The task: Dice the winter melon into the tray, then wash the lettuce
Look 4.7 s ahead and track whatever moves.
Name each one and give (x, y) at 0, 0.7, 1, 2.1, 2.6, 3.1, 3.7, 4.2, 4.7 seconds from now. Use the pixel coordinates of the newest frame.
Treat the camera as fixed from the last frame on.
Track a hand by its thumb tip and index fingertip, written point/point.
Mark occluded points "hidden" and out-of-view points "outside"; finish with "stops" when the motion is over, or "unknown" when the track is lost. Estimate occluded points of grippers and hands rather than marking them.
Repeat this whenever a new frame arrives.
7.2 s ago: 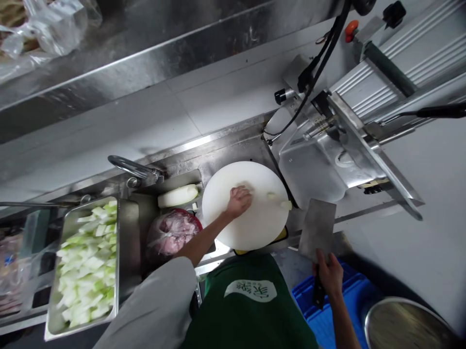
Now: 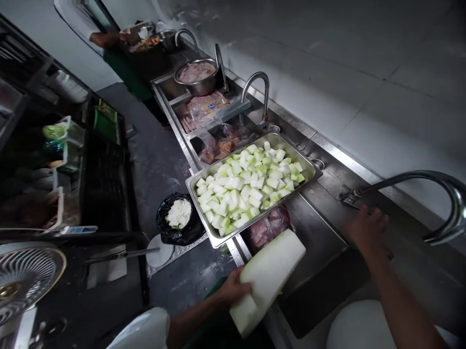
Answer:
large peeled winter melon piece: (267, 279) (325, 255) (381, 278) (414, 278) (381, 288) (354, 310) outside outside outside
left hand: (247, 290)/(255, 273) (313, 280)/(309, 249) (353, 316)/(357, 273) (359, 206)/(363, 214) unknown
right hand: (351, 215)/(358, 207) (338, 251)/(327, 246) unknown

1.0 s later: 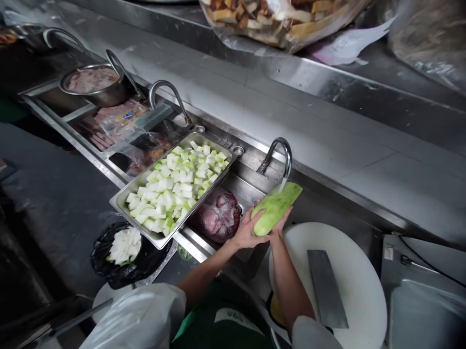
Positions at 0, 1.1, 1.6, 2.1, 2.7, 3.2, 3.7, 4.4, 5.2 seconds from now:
steel cleaver with black handle: (328, 292) (328, 292) (328, 292) (328, 292) (335, 293) (389, 319) (364, 302) (343, 274) (327, 259)
large peeled winter melon piece: (276, 208) (294, 201) (280, 215) (264, 234) (324, 238) (322, 298) (324, 293) (325, 296) (321, 292)
left hand: (267, 239)/(266, 212) (266, 170)/(269, 175) unknown

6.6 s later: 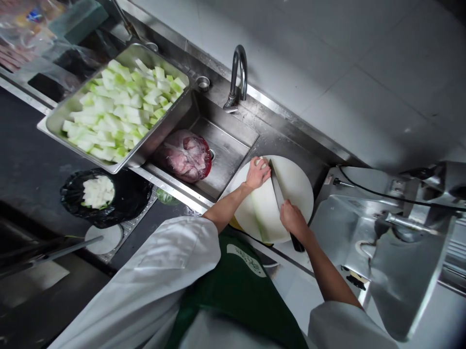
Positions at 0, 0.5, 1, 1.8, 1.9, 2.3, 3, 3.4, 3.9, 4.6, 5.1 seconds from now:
steel cleaver with black handle: (278, 192) (279, 211) (282, 201) (271, 189) (271, 187) (268, 175) (275, 201) (275, 193) (273, 195) (276, 220) (271, 181)
left hand: (270, 171)/(268, 172) (268, 171)/(267, 173) (258, 161)/(257, 161) (264, 164)/(265, 166) (264, 163)/(264, 165) (264, 164)/(266, 165) (266, 167)/(267, 167) (271, 168)/(271, 167) (264, 190)/(262, 178) (260, 189)/(258, 176) (264, 141)/(264, 130)
right hand: (283, 210)/(282, 209) (281, 237)/(281, 239) (283, 222)/(281, 225) (276, 210)/(273, 207) (277, 208)/(274, 205) (271, 193)/(270, 192) (279, 218)/(278, 218) (273, 212)/(274, 213) (276, 220)/(273, 217) (280, 241)/(280, 243) (271, 204)/(271, 205)

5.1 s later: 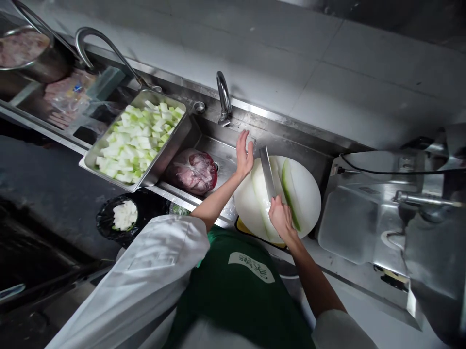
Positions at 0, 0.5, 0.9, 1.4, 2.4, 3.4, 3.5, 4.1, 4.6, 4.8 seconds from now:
steel cleaver with black handle: (269, 178) (268, 183) (267, 179) (265, 176) (276, 214) (272, 205) (271, 214) (274, 230) (318, 291) (313, 304)
large peeled winter melon piece: (267, 197) (267, 197) (267, 197) (267, 197) (268, 196) (269, 198) (269, 197) (271, 197) (274, 196) (278, 196)
left hand: (251, 142)/(251, 132) (276, 143)/(278, 149) (266, 151)/(270, 151) (260, 147)/(262, 144) (263, 189)/(258, 176) (263, 189)/(261, 176) (262, 189)/(261, 176) (258, 187)/(259, 174) (299, 205)/(301, 199) (293, 210)/(294, 201)
right hand: (272, 200)/(274, 202) (271, 199)/(271, 202) (272, 194)/(272, 195) (267, 193)/(268, 193) (285, 235)/(285, 238) (280, 235)/(278, 223) (281, 237)/(276, 229) (279, 263)/(277, 260) (305, 307)/(299, 303) (297, 318)/(291, 315)

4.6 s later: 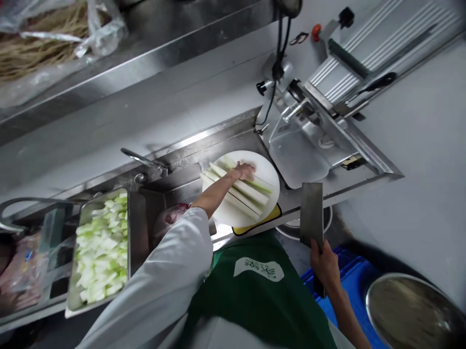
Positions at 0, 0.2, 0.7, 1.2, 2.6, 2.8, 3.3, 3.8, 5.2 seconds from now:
steel cleaver with black handle: (312, 221) (319, 233) (297, 213) (271, 180) (257, 173) (255, 177) (248, 171) (245, 174) (235, 172)
large peeled winter melon piece: (237, 188) (239, 186) (235, 190) (233, 193) hidden (230, 195) (229, 196) (229, 197) (226, 199)
left hand: (255, 178)/(254, 173) (255, 184)/(252, 178) (240, 206)/(252, 189) (243, 197)/(234, 176) unknown
right hand: (313, 241)/(311, 242) (317, 254)/(315, 256) (300, 235)/(299, 238) (280, 196)/(281, 198) (269, 186)/(273, 187) (270, 190)/(271, 190) (260, 183)/(261, 183) (256, 186)/(259, 186) (246, 183)/(250, 183)

